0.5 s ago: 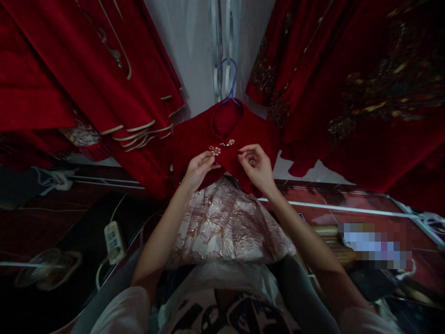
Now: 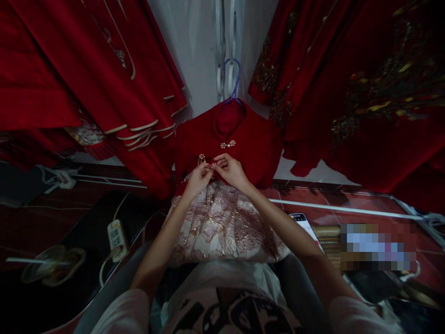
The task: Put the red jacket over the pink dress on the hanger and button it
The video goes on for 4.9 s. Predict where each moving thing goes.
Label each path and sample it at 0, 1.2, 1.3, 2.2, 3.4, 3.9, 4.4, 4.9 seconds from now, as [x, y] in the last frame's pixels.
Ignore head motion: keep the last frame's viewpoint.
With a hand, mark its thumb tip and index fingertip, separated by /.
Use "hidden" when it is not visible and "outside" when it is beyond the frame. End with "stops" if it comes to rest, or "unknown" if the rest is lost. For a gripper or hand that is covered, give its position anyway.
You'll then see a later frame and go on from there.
left hand: [214, 171]/[213, 169] [206, 162]/[206, 159] [206, 162]/[206, 160] [229, 186]/[227, 174] [210, 181]/[207, 178] stops
right hand: [213, 165]/[215, 161] [212, 158]/[210, 155] [212, 158]/[211, 155] [225, 173]/[224, 173] [213, 179]/[213, 175] [214, 180]/[213, 176] [215, 178]/[213, 176] [222, 177]/[223, 177]

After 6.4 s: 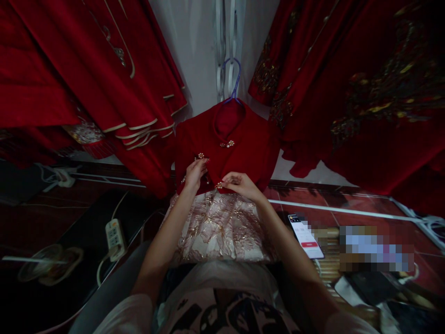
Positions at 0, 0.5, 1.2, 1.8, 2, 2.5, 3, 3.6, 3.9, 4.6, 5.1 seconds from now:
red jacket: [227, 149] [231, 151] [237, 149] [231, 121] [228, 118] [228, 122] [228, 131] [233, 156] stops
pink brocade dress: [220, 224] [220, 224] [220, 224] [220, 224] [220, 224] [220, 224] [220, 224] [222, 203] [223, 203] [223, 206] [222, 207]
left hand: [207, 160]/[207, 160] [228, 153]/[226, 148] [228, 144]/[233, 143] [201, 126]/[195, 108] [180, 109]/[180, 100] [203, 141]/[190, 119] [179, 128]/[181, 132] [192, 131]/[194, 122] [191, 121]/[191, 123] [230, 151]/[232, 153] [231, 156]/[234, 159]
right hand: [223, 185]/[223, 183] [227, 187]/[227, 185] [236, 170]/[234, 168] [233, 132]/[254, 128] [255, 121]/[267, 120] [257, 119]/[263, 119] [261, 117]/[266, 131] [269, 125]/[270, 132] [278, 123]/[275, 124] [268, 132]/[264, 130] [300, 138]/[297, 139]

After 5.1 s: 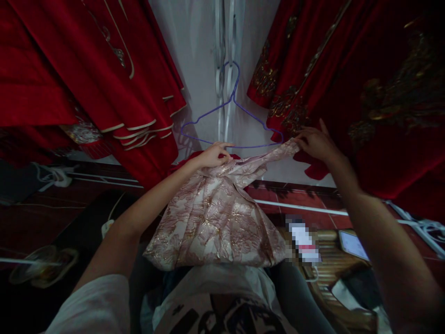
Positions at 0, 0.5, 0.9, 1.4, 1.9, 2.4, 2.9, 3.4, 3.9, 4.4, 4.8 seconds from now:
red jacket: [186, 161] [186, 161] [186, 161] [186, 161] [186, 161] [186, 161] [179, 170] [176, 181] [173, 164] [201, 155] [199, 141]
left hand: [229, 158]/[232, 161] [238, 159]/[240, 162] [205, 131]/[206, 135] [176, 139]/[178, 142] [193, 122]/[193, 128] [185, 158]/[182, 160] [184, 146]/[181, 150] [191, 176]/[191, 167] [182, 128]/[178, 129] [212, 115]/[208, 118] [202, 108]/[202, 114]
right hand: [298, 141]/[295, 142] [287, 118]/[282, 119] [275, 119]/[271, 120] [274, 120]/[271, 119] [274, 120]/[270, 120] [272, 120]/[269, 120] [272, 120]/[269, 121] [272, 120]/[269, 122] [271, 121]/[268, 124] [268, 116]/[277, 126] [231, 133]/[229, 137]

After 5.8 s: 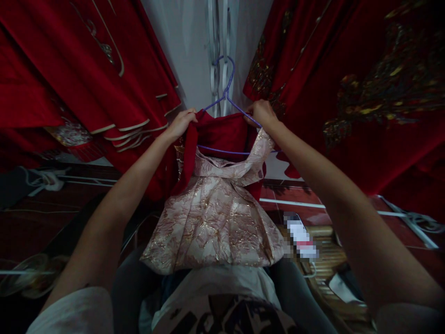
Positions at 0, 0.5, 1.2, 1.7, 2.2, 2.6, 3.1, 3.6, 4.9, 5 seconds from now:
red jacket: [217, 135] [220, 133] [230, 134] [227, 144] [223, 144] [223, 144] [224, 144] [224, 145] [219, 149] [218, 149]
left hand: [197, 118]/[195, 120] [196, 118]/[195, 120] [202, 134]/[200, 130] [218, 153]/[216, 146] [215, 152]/[211, 151] [218, 155]/[219, 152] [220, 156]/[222, 154] [224, 151]/[225, 149] [198, 164]/[196, 160] [199, 164]/[197, 161]
right hand: [245, 116]/[245, 116] [244, 119]/[248, 112] [290, 131]/[288, 129] [215, 143]/[218, 140] [219, 151]/[220, 145] [221, 148]/[221, 145] [223, 152]/[223, 145] [224, 168]/[229, 142] [203, 163]/[205, 160] [202, 162]/[204, 160]

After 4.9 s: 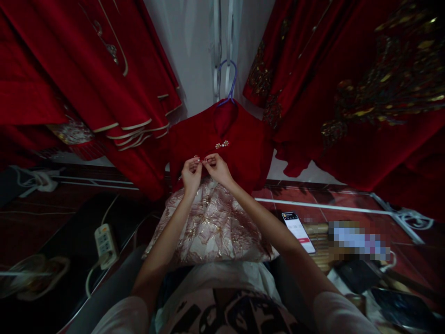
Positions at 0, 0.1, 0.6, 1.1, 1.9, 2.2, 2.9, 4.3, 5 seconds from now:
left hand: [200, 163]/[198, 159] [201, 163]/[199, 160] [200, 164]/[199, 160] [198, 169]/[197, 163] [205, 182]/[203, 175] [203, 189]/[204, 183] [207, 190]/[205, 186] [208, 189]/[206, 186] [199, 174]/[200, 173]
right hand: [205, 162]/[206, 159] [204, 161]/[206, 159] [203, 162]/[205, 160] [207, 162]/[206, 162] [218, 187]/[222, 184] [220, 186]/[224, 183] [209, 186]/[209, 185] [215, 185]/[214, 182] [217, 193]/[217, 189]

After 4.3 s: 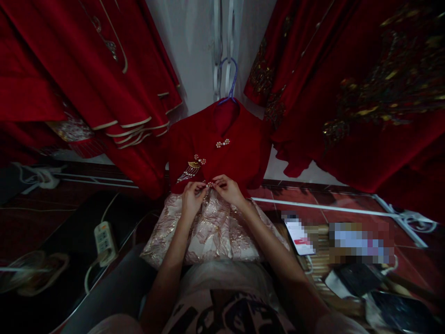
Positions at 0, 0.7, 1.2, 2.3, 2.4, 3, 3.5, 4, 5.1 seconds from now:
red jacket: [220, 149] [219, 151] [220, 149] [226, 150] [227, 151] [223, 150] [226, 123] [228, 140] [235, 156]
pink brocade dress: [211, 227] [211, 227] [211, 227] [211, 227] [211, 227] [211, 227] [211, 227] [211, 227] [220, 208]
left hand: [207, 188]/[205, 186] [198, 173]/[199, 172] [199, 160]/[200, 161] [226, 145]/[226, 143] [227, 145]/[228, 144] [203, 135]/[196, 116] [175, 118]/[175, 111] [181, 116]/[184, 122] [228, 151]/[227, 153]
right hand: [214, 185]/[214, 181] [216, 192]/[216, 188] [217, 193]/[216, 189] [218, 195]/[217, 190] [217, 193]/[216, 190] [215, 134]/[237, 127] [263, 115]/[265, 122] [268, 116]/[273, 134] [260, 134]/[260, 136]

